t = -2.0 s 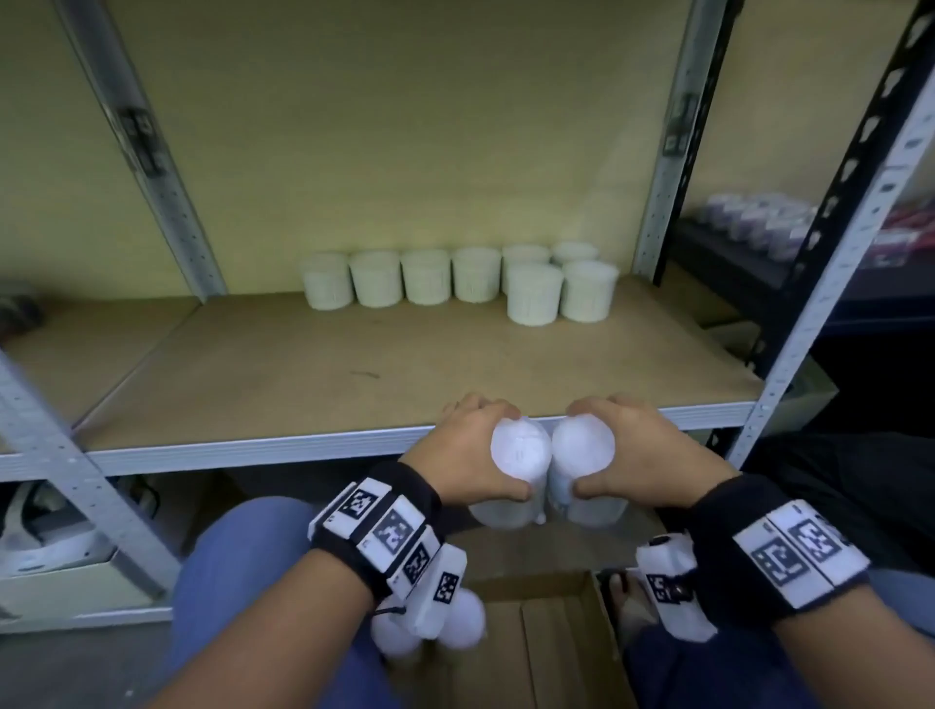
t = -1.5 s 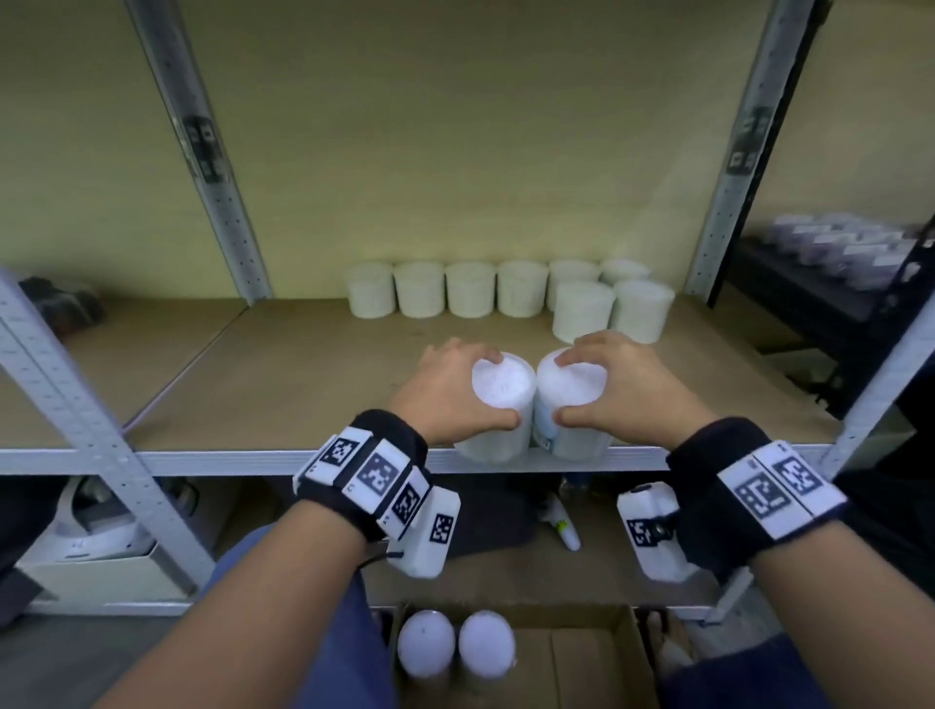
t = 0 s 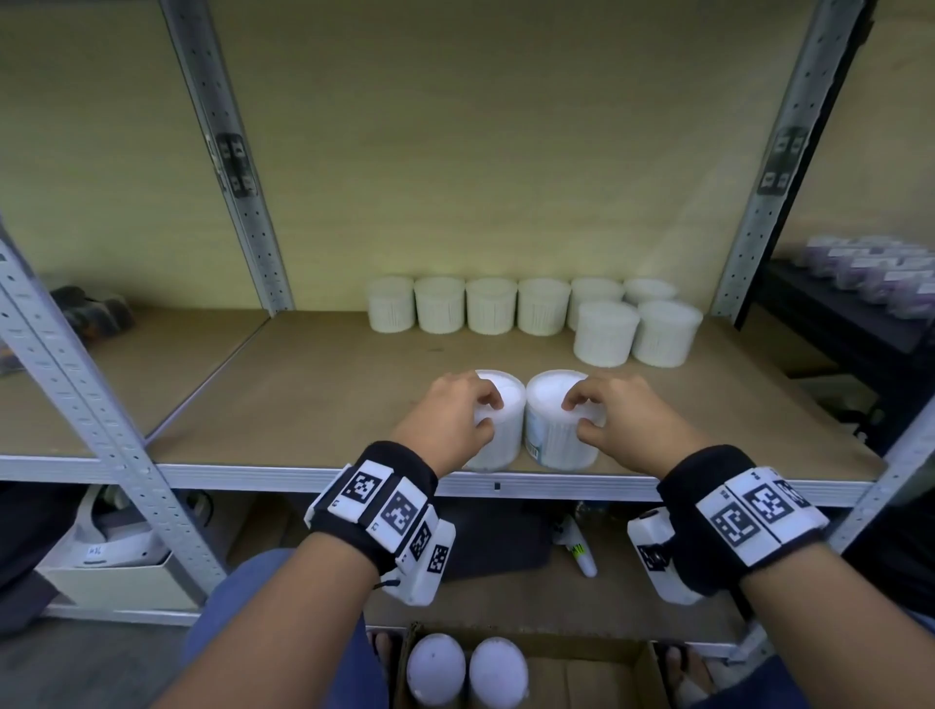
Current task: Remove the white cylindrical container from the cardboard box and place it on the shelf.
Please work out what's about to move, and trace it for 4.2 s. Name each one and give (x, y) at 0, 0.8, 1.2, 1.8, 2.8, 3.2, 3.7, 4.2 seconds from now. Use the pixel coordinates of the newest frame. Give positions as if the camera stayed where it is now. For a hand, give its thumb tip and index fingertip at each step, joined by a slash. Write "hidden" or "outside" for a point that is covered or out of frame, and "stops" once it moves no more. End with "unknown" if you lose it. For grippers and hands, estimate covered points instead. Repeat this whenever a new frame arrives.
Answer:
white cylindrical container: (497, 420) (496, 367) (497, 346) (503, 331) (490, 333) stops
white cylindrical container: (558, 420) (542, 369) (537, 348) (537, 333) (547, 334) stops
left hand: (489, 415)/(502, 402) (485, 358)/(498, 348) (487, 335)/(498, 327) (494, 318)/(503, 312) (475, 434)/(475, 405) (459, 560)/(455, 530) (435, 665)/(432, 629) (451, 706)/(439, 673)
right hand: (581, 418)/(564, 403) (549, 360)/(541, 346) (543, 336)/(538, 328) (542, 320)/(539, 317) (524, 428)/(516, 405) (502, 545)/(498, 535) (496, 645)/(497, 610) (484, 706)/(481, 642)

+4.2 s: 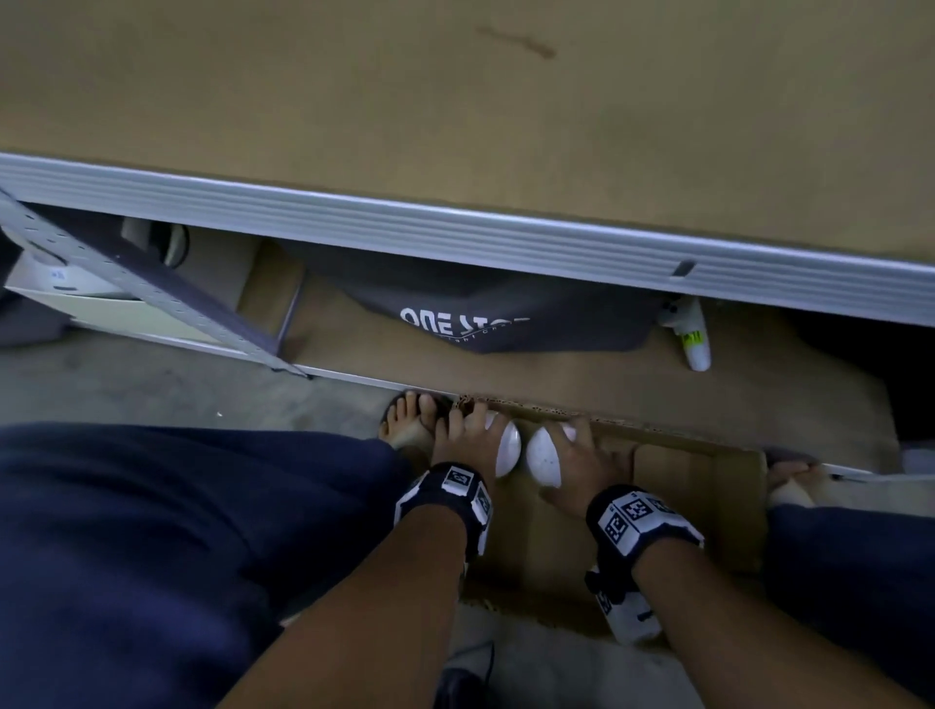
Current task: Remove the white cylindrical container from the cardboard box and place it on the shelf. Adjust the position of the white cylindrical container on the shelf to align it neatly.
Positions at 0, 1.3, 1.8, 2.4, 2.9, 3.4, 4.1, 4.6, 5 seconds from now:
white cylindrical container: (504, 447) (549, 414) (589, 387) (633, 62) (655, 60) (656, 44) outside outside outside
white cylindrical container: (546, 455) (615, 416) (772, 391) (901, 103) (850, 98) (849, 82) outside outside outside
left hand: (504, 486)/(492, 449) (552, 481)/(556, 354) (619, 524)/(685, 233) unknown
right hand: (543, 494)/(545, 428) (619, 500)/(605, 383) (869, 605)/(775, 296) outside (892, 113)/outside outside outside outside outside

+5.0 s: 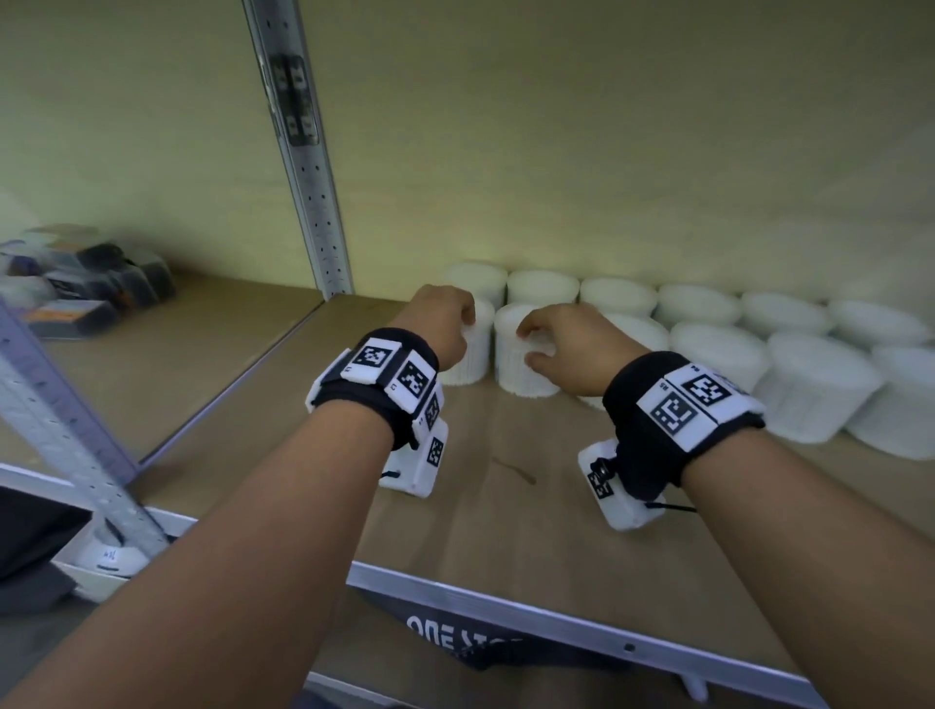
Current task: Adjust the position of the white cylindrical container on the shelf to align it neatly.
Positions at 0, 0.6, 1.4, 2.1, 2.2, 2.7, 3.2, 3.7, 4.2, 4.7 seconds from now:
white cylindrical container: (900, 401) (900, 401) (900, 401) (925, 406) (924, 406) (917, 404) (918, 405) stops
left hand: (453, 333)/(468, 317) (711, 311)/(686, 276) (882, 369)/(827, 344) (870, 375)/(832, 335) stops
right hand: (529, 353)/(519, 324) (811, 308)/(791, 284) (920, 363)/(922, 347) outside/(910, 352) outside/(901, 352) (913, 369)/(923, 350) (929, 370)/(900, 344) (914, 369)/(908, 342) (915, 353)/(927, 340) (919, 372)/(915, 342)

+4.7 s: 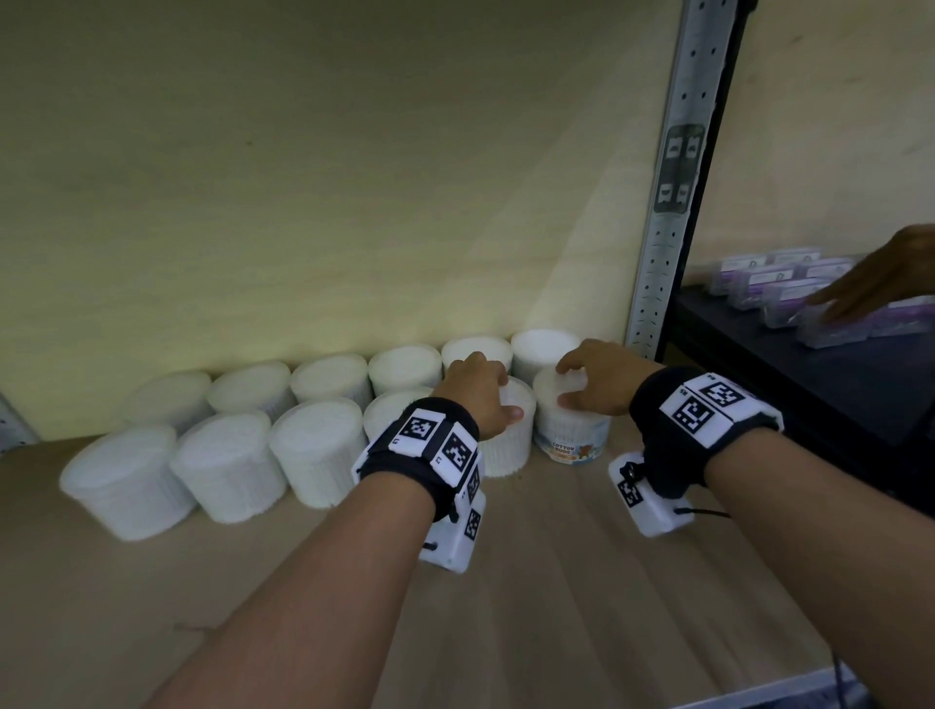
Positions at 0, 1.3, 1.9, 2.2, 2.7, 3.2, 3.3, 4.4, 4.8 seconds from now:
left hand: (521, 408)/(502, 375) (520, 409)/(503, 376) (516, 409)/(508, 374) (492, 412)/(518, 381) (523, 402)/(497, 376) (510, 397)/(498, 369) (524, 396)/(490, 372) (517, 404)/(501, 373) (516, 406)/(500, 373)

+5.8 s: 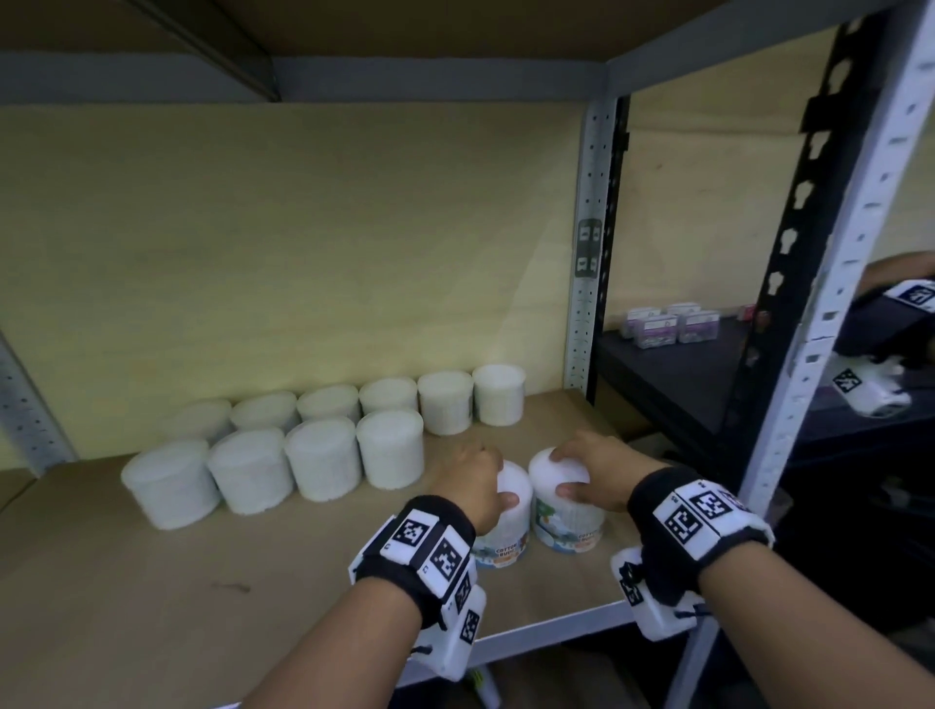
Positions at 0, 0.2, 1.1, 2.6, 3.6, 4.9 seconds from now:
white cylindrical container: (504, 519) (517, 542) (497, 557) stops
white cylindrical container: (567, 501) (582, 523) (576, 534) hidden hidden hidden
left hand: (517, 488)/(499, 461) (529, 510)/(509, 479) (427, 479)/(425, 451) (335, 436)/(324, 417) stops
right hand: (555, 486)/(549, 451) (568, 505)/(563, 468) (504, 462)/(504, 436) (391, 438)/(380, 411) (396, 428)/(372, 411) (372, 437)/(382, 406)

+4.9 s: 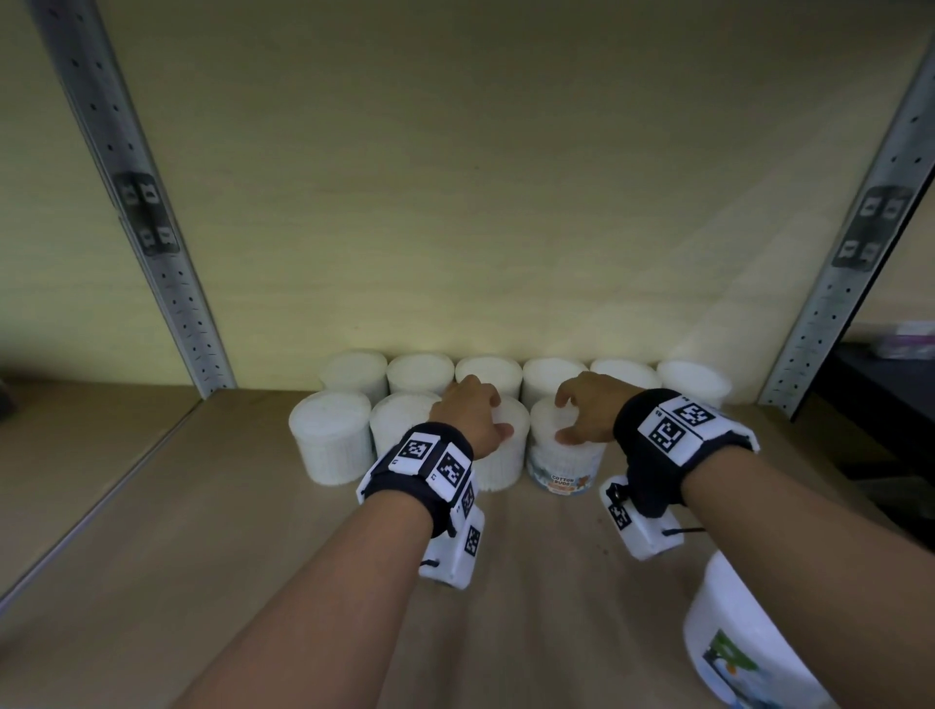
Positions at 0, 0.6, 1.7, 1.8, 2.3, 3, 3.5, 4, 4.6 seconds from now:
white cylindrical container: (500, 449) (500, 449) (505, 448) (504, 448) (506, 448) (504, 447) (502, 448) (504, 450) (502, 542)
white cylindrical container: (564, 449) (566, 449) (568, 448) (569, 448) (567, 449) (567, 450) (568, 450) (568, 452) (587, 539)
left hand: (510, 424)/(495, 397) (510, 426)/(498, 397) (494, 427)/(515, 399) (490, 421)/(522, 394) (514, 419)/(499, 391) (518, 418)/(490, 396) (506, 425)/(508, 395) (505, 429)/(510, 397) (506, 503)/(518, 457)
right hand: (552, 433)/(559, 394) (562, 438)/(554, 399) (563, 437)/(556, 400) (563, 437)/(554, 400) (562, 438)/(555, 399) (563, 436)/(555, 400) (563, 435)/(556, 399) (564, 441)/(556, 401) (583, 522)/(569, 465)

